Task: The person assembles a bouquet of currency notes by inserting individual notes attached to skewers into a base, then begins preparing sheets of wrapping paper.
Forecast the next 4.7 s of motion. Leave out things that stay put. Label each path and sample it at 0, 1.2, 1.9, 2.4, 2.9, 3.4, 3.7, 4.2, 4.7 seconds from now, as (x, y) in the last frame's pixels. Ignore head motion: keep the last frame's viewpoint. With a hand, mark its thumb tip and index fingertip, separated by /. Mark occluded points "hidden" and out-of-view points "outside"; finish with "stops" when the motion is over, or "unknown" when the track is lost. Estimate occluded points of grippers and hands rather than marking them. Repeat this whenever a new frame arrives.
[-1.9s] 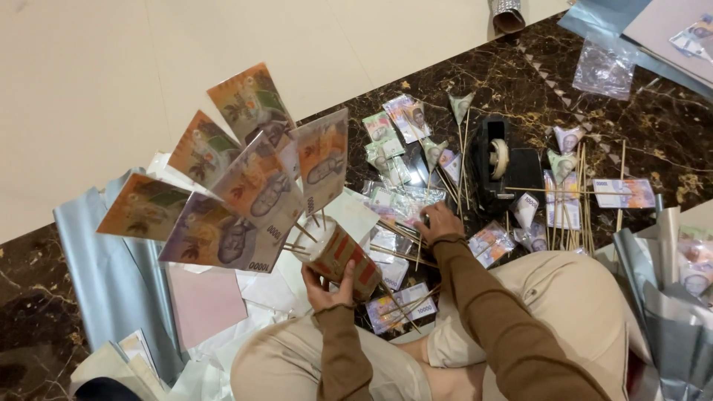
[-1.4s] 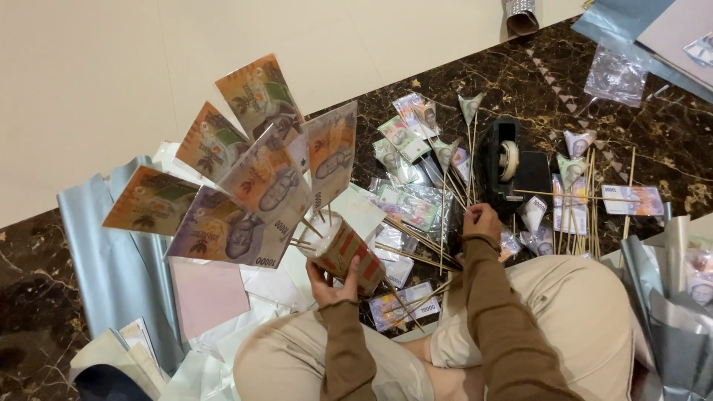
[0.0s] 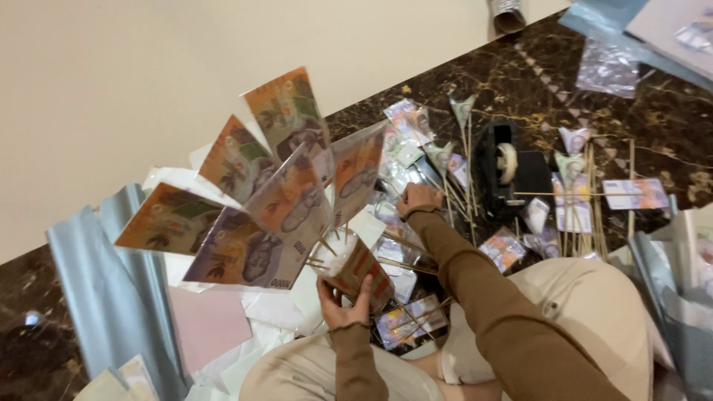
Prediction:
banknote bouquet in cardboard-wrapped base: (292, 212) (378, 213) (375, 208) (366, 216) (358, 219) (354, 217) (359, 218) (368, 221) (366, 223)
green banknote cone on skewer: (392, 169) (656, 338) (572, 299) (584, 318) (563, 267) (549, 272) (494, 272) (509, 290) (490, 298)
left hand: (379, 277)/(326, 266) (417, 309)/(374, 273) (418, 307)/(376, 272) (413, 303)/(363, 268) (414, 302)/(364, 269) (402, 301)/(363, 269) (405, 303)/(364, 274) (407, 306)/(367, 280) (406, 300)/(369, 277)
right hand: (401, 201)/(405, 202) (470, 275)/(471, 264) (450, 269)/(447, 262) (448, 277)/(445, 266) (423, 282)/(433, 270) (409, 289)/(408, 282) (402, 291)/(399, 283) (402, 297)/(397, 287) (397, 298)/(393, 291)

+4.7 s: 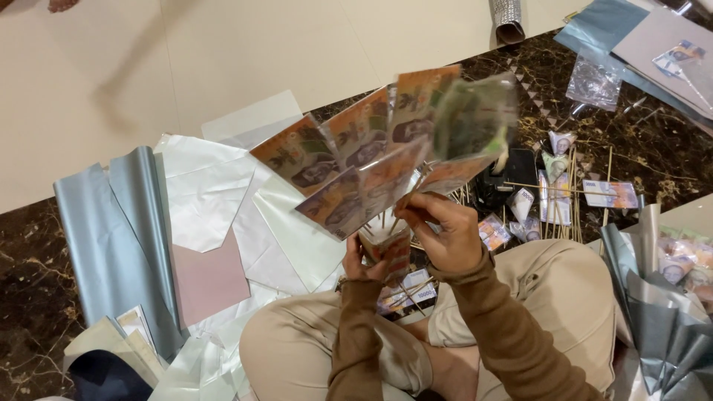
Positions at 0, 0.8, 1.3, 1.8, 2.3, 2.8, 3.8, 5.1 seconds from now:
banknote bouquet in cardboard-wrapped base: (370, 180) (361, 183) (376, 173) (380, 179) (378, 178) (372, 178) (372, 180) (328, 184)
green banknote cone on skewer: (470, 123) (458, 166) (418, 201) (459, 186) (402, 209) (401, 215) (387, 222) (341, 222)
left hand: (399, 249)/(368, 227) (387, 251)/(363, 233) (378, 259)/(365, 239) (391, 263)/(370, 238) (388, 260)/(368, 239) (394, 258)/(369, 235) (389, 264)/(367, 230) (390, 256)/(337, 234)
right hand: (399, 210)/(397, 202) (396, 219)/(391, 213) (398, 238)/(400, 232) (400, 228)/(402, 232) (393, 242)/(396, 236) (393, 243)/(393, 238) (388, 240)/(388, 240) (539, 212)/(539, 210)

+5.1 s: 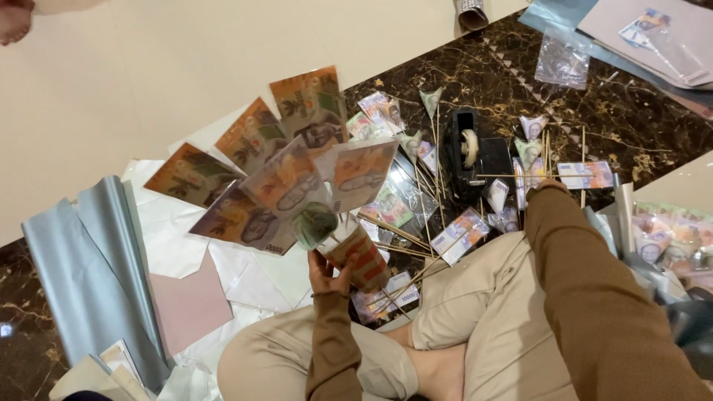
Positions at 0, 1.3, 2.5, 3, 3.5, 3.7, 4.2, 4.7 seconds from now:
banknote bouquet in cardboard-wrapped base: (299, 187) (301, 190) (327, 190) (326, 190) (327, 190) (328, 191) (333, 191) (341, 193)
green banknote cone on skewer: (315, 224) (323, 223) (352, 226) (349, 226) (345, 227) (347, 228) (358, 230) (361, 232)
green banknote cone on skewer: (528, 154) (590, 94) (540, 106) (500, 117) (477, 124) (459, 128) (446, 184) (438, 212)
left hand: (367, 252)/(314, 235) (365, 261)/(323, 240) (377, 263)/(338, 237) (376, 263)/(336, 238) (370, 263)/(334, 242) stops
right hand: (517, 190)/(518, 188) (491, 177)/(491, 170) (413, 204)/(415, 198) (393, 214)/(392, 210) (386, 215)/(381, 211) (380, 219)/(376, 213) (383, 227)/(380, 226) (382, 238)/(381, 240)

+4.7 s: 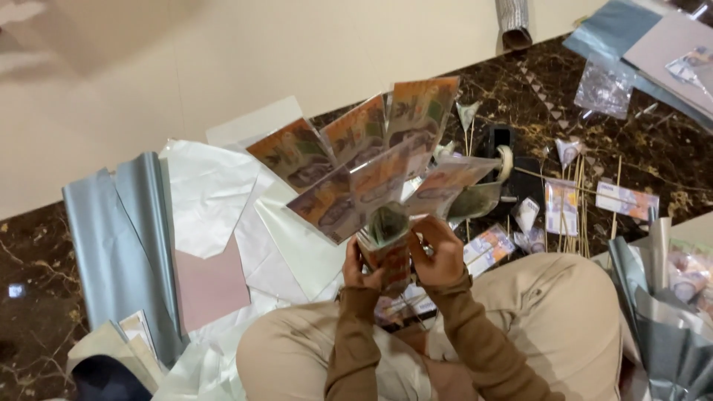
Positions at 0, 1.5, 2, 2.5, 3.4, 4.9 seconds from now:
banknote bouquet in cardboard-wrapped base: (371, 185) (361, 182) (353, 180) (358, 178) (367, 178) (338, 173)
green banknote cone on skewer: (385, 224) (369, 217) (363, 209) (366, 205) (371, 200) (348, 191)
green banknote cone on skewer: (472, 202) (430, 196) (421, 186) (430, 189) (430, 183) (401, 167)
left hand: (390, 258)/(364, 230) (397, 259)/(362, 230) (394, 257)/(361, 231) (400, 259)/(365, 230) (401, 262)/(370, 232) (380, 256)/(345, 235)
right hand: (412, 226)/(410, 228) (397, 228)/(400, 229) (417, 224)/(415, 217) (395, 225)/(402, 226) (399, 222)/(400, 216) (454, 227)/(459, 229)

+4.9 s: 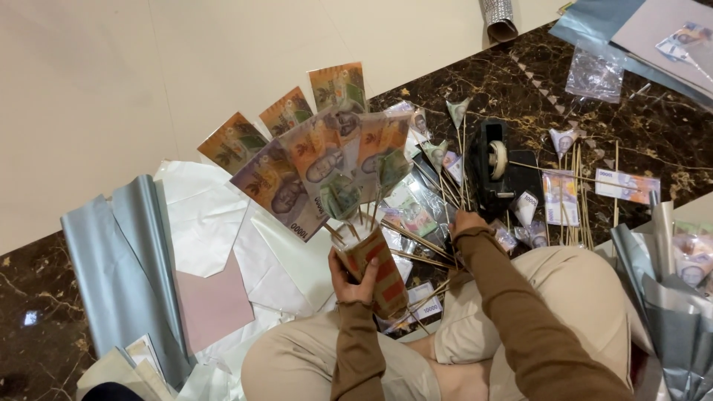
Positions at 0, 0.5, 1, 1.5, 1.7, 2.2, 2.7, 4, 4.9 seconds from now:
banknote bouquet in cardboard-wrapped base: (329, 180) (331, 182) (330, 180) (328, 179) (326, 180) (328, 183) (330, 182) (343, 180) (361, 175)
green banknote cone on skewer: (340, 197) (344, 195) (345, 194) (343, 195) (341, 196) (344, 194) (344, 195) (358, 187) (374, 183)
green banknote cone on skewer: (391, 169) (396, 168) (396, 167) (395, 168) (392, 169) (397, 169) (398, 169) (408, 164) (424, 164)
green banknote cone on skewer: (457, 113) (457, 113) (457, 113) (457, 113) (457, 113) (457, 113) (452, 129) (452, 122) (561, 41)
left hand: (377, 260)/(341, 242) (377, 259)/(341, 240) (377, 257)/(341, 239) (377, 258)/(339, 240) (376, 258)/(338, 240) (378, 259)/(341, 240) (379, 260)/(341, 241) (384, 256)/(348, 236) (392, 253)/(354, 233)
right hand: (452, 224)/(457, 226) (460, 217)/(461, 220) (450, 223)/(455, 223) (431, 233)/(435, 230) (444, 218)/(445, 217) (454, 214)/(453, 206) (456, 213)/(458, 212) (448, 218)/(452, 213) (407, 240)/(415, 229)

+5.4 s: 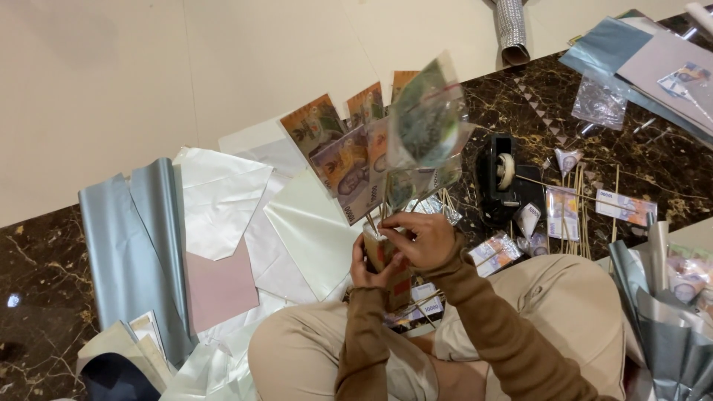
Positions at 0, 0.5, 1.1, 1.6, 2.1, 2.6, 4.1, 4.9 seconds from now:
banknote bouquet in cardboard-wrapped base: (373, 178) (377, 182) (384, 178) (388, 175) (390, 176) (391, 176) (396, 172) (395, 181)
green banknote cone on skewer: (398, 189) (397, 189) (401, 196) (404, 195) (403, 195) (404, 197) (409, 197) (416, 201)
green banknote cone on skewer: (444, 176) (446, 176) (449, 179) (454, 179) (454, 180) (454, 181) (455, 183) (461, 187)
green banknote cone on skewer: (427, 120) (396, 122) (346, 143) (355, 122) (336, 161) (346, 182) (372, 175) (377, 221)
left hand: (407, 258)/(368, 232) (406, 257)/(370, 231) (402, 261)/(369, 235) (398, 260)/(368, 234) (399, 263)/(367, 232) (395, 260)/(367, 234) (395, 260)/(367, 233) (387, 256)/(365, 244)
right hand: (383, 228)/(380, 226) (383, 229)/(381, 227) (383, 239)/(382, 235) (378, 234)/(380, 225) (371, 230)/(375, 231) (374, 235)/(380, 235) (375, 222)/(374, 223) (384, 241)/(400, 257)

